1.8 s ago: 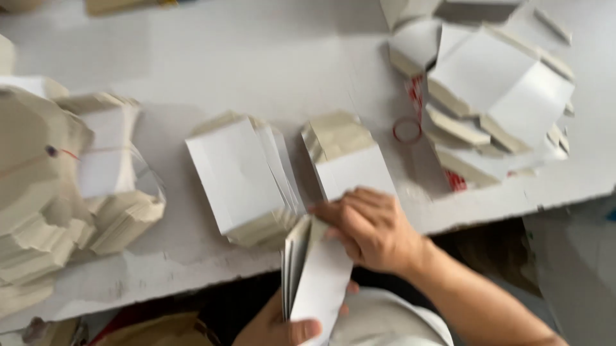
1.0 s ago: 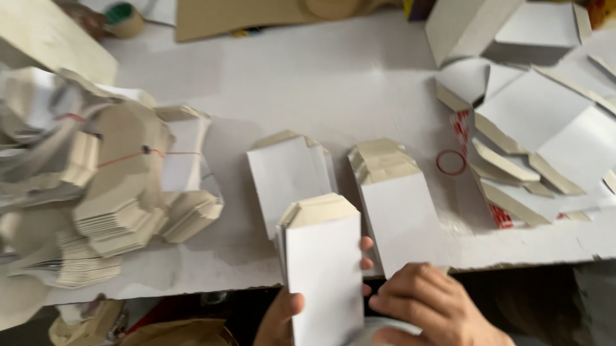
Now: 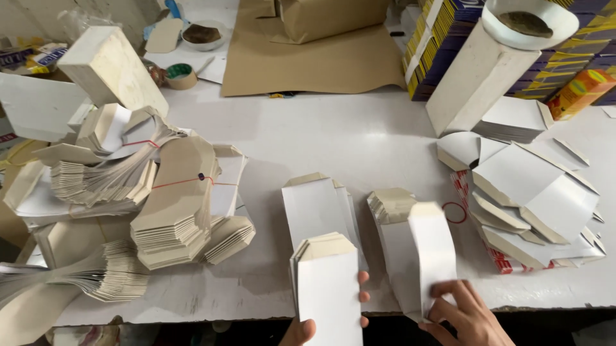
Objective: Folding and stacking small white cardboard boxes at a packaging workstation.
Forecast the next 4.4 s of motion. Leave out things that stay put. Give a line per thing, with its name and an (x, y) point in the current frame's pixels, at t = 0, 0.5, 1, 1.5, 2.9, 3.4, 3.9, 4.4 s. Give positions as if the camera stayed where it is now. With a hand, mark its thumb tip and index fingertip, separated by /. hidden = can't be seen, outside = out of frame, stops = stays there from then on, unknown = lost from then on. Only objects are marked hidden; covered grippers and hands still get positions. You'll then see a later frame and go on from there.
stack of flat white box blanks: (328, 298) (362, 311) (356, 327) (328, 299) (297, 295) (301, 222) (307, 234) (309, 229)
flat white box blank: (433, 259) (413, 242) hidden hidden hidden hidden hidden hidden
left hand: (313, 320)/(341, 260) (349, 323)/(375, 276) (368, 341)/(369, 288) (322, 304)/(331, 251) (292, 324)/(308, 242) (292, 221)/(305, 194) (299, 224)/(310, 207) (303, 219)/(321, 209)
right hand: (423, 325)/(438, 325) (381, 316)/(382, 297) (380, 310)/(380, 294) (412, 341)/(407, 309) outside/(351, 326) (444, 222)/(385, 184) (396, 222)/(364, 202) (389, 208)/(363, 192)

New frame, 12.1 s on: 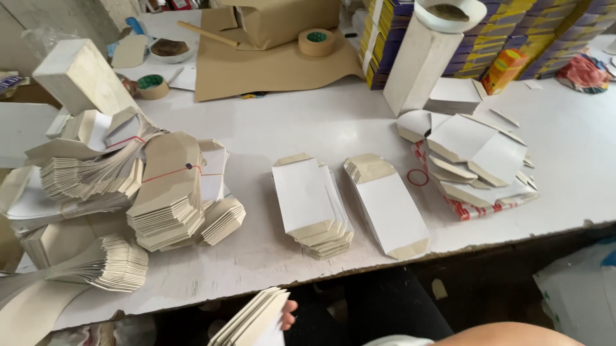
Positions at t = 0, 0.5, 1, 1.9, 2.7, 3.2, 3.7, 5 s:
stack of flat white box blanks: (254, 325) (285, 294) (324, 234) (337, 230) (363, 270) (309, 280) (324, 269) (368, 278)
flat white box blank: hidden hidden hidden (397, 217) (370, 194) hidden hidden hidden
flat white box blank: hidden hidden hidden hidden (366, 262) (379, 222) (374, 219) hidden
left hand: (221, 317)/(278, 293) (264, 329)/(298, 250) (311, 233)/(338, 211) (338, 233)/(343, 203) unknown

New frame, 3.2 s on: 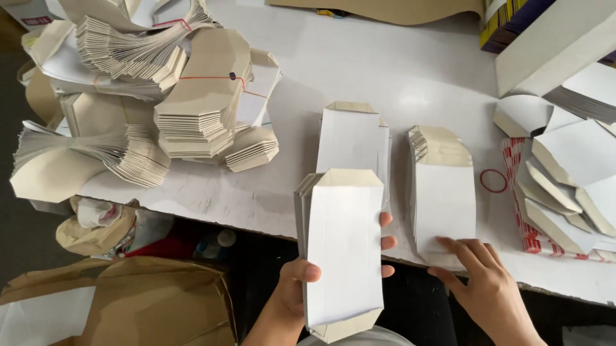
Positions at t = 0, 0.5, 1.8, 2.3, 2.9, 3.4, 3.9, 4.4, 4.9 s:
stack of flat white box blanks: (342, 252) (360, 239) (410, 269) (356, 225) (382, 211) (391, 231) (401, 270) (382, 248) (377, 210)
flat white box blank: hidden hidden (465, 250) (462, 201) (488, 208) stops
left hand: (318, 270)/(364, 200) (347, 258)/(374, 206) (405, 282)/(425, 241) (364, 242)/(358, 193) (362, 228)/(396, 174) (366, 247)/(412, 194) (374, 280)/(420, 251) (363, 247)/(410, 198) (355, 229)/(398, 178)
right hand: (431, 269)/(442, 239) (371, 313)/(390, 313) (423, 246)/(452, 223) (432, 278)/(440, 258) (421, 275)/(449, 238) (407, 286)/(423, 259) (445, 208)/(438, 195) (426, 296)/(425, 272) (409, 293)/(415, 262)

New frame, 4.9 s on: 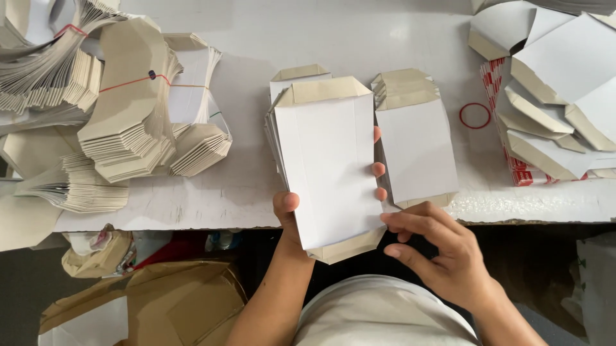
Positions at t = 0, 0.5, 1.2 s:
stack of flat white box blanks: (327, 168) (366, 189) (361, 193)
left hand: (295, 198)/(352, 123) (341, 225)/(399, 132) (344, 225)/(396, 141)
right hand: (388, 247)/(390, 214) (390, 248)/(393, 242) (394, 233)/(395, 242)

